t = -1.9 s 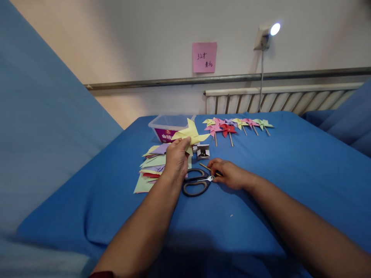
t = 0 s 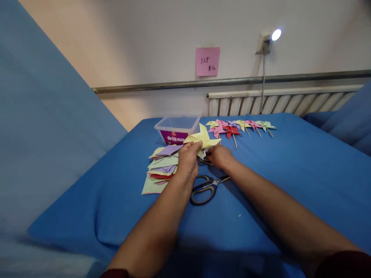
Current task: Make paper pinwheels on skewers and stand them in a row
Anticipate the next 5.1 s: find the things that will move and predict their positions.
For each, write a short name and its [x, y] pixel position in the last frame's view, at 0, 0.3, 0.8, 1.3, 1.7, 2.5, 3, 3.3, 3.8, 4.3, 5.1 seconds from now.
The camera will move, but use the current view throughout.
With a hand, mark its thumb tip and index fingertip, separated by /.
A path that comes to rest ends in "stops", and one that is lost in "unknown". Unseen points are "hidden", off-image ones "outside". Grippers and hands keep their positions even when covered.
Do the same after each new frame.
yellow paper pinwheel: [202, 139] [203, 139] [203, 140] [204, 140] [206, 142] [209, 143] stops
left hand: [204, 142]/[202, 143] [204, 142]/[202, 143] [205, 143]/[202, 144] [206, 143]/[204, 144] [207, 143]/[204, 145] [211, 146]/[208, 147] stops
right hand: [207, 157]/[208, 155] [209, 155]/[208, 155] [211, 155]/[211, 157] [219, 169]/[215, 169] [214, 170]/[212, 171] [214, 170]/[214, 171] [213, 168]/[213, 170] [212, 169]/[213, 170] [214, 168]/[211, 168] [215, 168]/[214, 169] [222, 168]/[219, 168]

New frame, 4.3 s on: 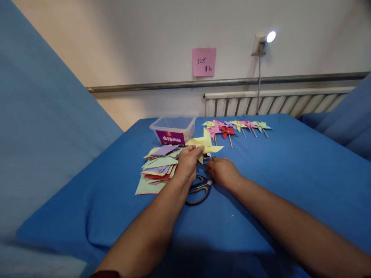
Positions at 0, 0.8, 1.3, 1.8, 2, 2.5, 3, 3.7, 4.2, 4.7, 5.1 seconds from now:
yellow paper pinwheel: [205, 144] [205, 145] [206, 145] [205, 145] [205, 145] [206, 145] [206, 145] [205, 145] [207, 146] [212, 147] [213, 147]
small metal pin: hidden [211, 172] hidden hidden hidden hidden hidden hidden [213, 154] [216, 152] [215, 152]
left hand: [206, 146]/[203, 149] [206, 146]/[204, 149] [206, 147]/[204, 149] [206, 146]/[204, 149] [206, 146]/[204, 149] [206, 146]/[204, 149] [206, 146]/[204, 149] [206, 147]/[204, 149] [209, 149]/[206, 154] [215, 152]/[210, 157] [215, 152]/[211, 156]
right hand: [210, 168]/[209, 170] [217, 168]/[214, 169] [213, 171]/[212, 175] [212, 172]/[209, 172] [214, 170]/[211, 170] [216, 173]/[215, 176] [216, 172]/[215, 174] [217, 172]/[215, 174] [215, 156]/[214, 156] [218, 153]/[217, 154] [219, 153]/[216, 153]

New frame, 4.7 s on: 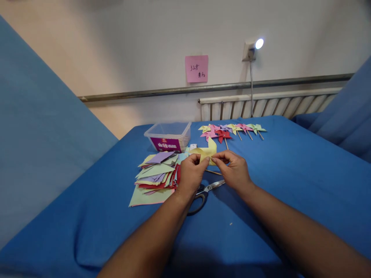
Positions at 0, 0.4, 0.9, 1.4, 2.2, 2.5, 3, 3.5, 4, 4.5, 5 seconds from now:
right hand: [214, 159]/[213, 160] [214, 159]/[212, 159] [214, 159]/[213, 159] [214, 158]/[213, 159] [215, 158]/[214, 158] [215, 159]/[213, 159] [216, 158]/[213, 159] [216, 158]/[213, 158] [216, 158]/[213, 159] [215, 159]/[214, 159] [213, 159]/[216, 153]

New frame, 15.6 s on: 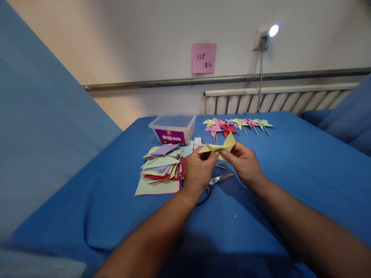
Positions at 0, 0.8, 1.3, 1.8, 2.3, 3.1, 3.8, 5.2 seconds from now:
yellow paper pinwheel: [220, 148] [220, 146] [217, 147] [217, 148] [216, 149] [216, 148] [215, 149] [212, 140]
left hand: [220, 152]/[218, 149] [219, 151]/[216, 153] [218, 150]/[212, 152] [218, 150]/[211, 151] [217, 151]/[212, 152] [217, 150]/[211, 151] [217, 150]/[210, 149] [215, 148]/[215, 145]
right hand: [221, 152]/[220, 147] [220, 152]/[221, 147] [220, 151]/[217, 147] [220, 149]/[216, 148] [219, 151]/[216, 150] [220, 149]/[216, 151] [216, 151]/[214, 148] [210, 164]/[210, 150]

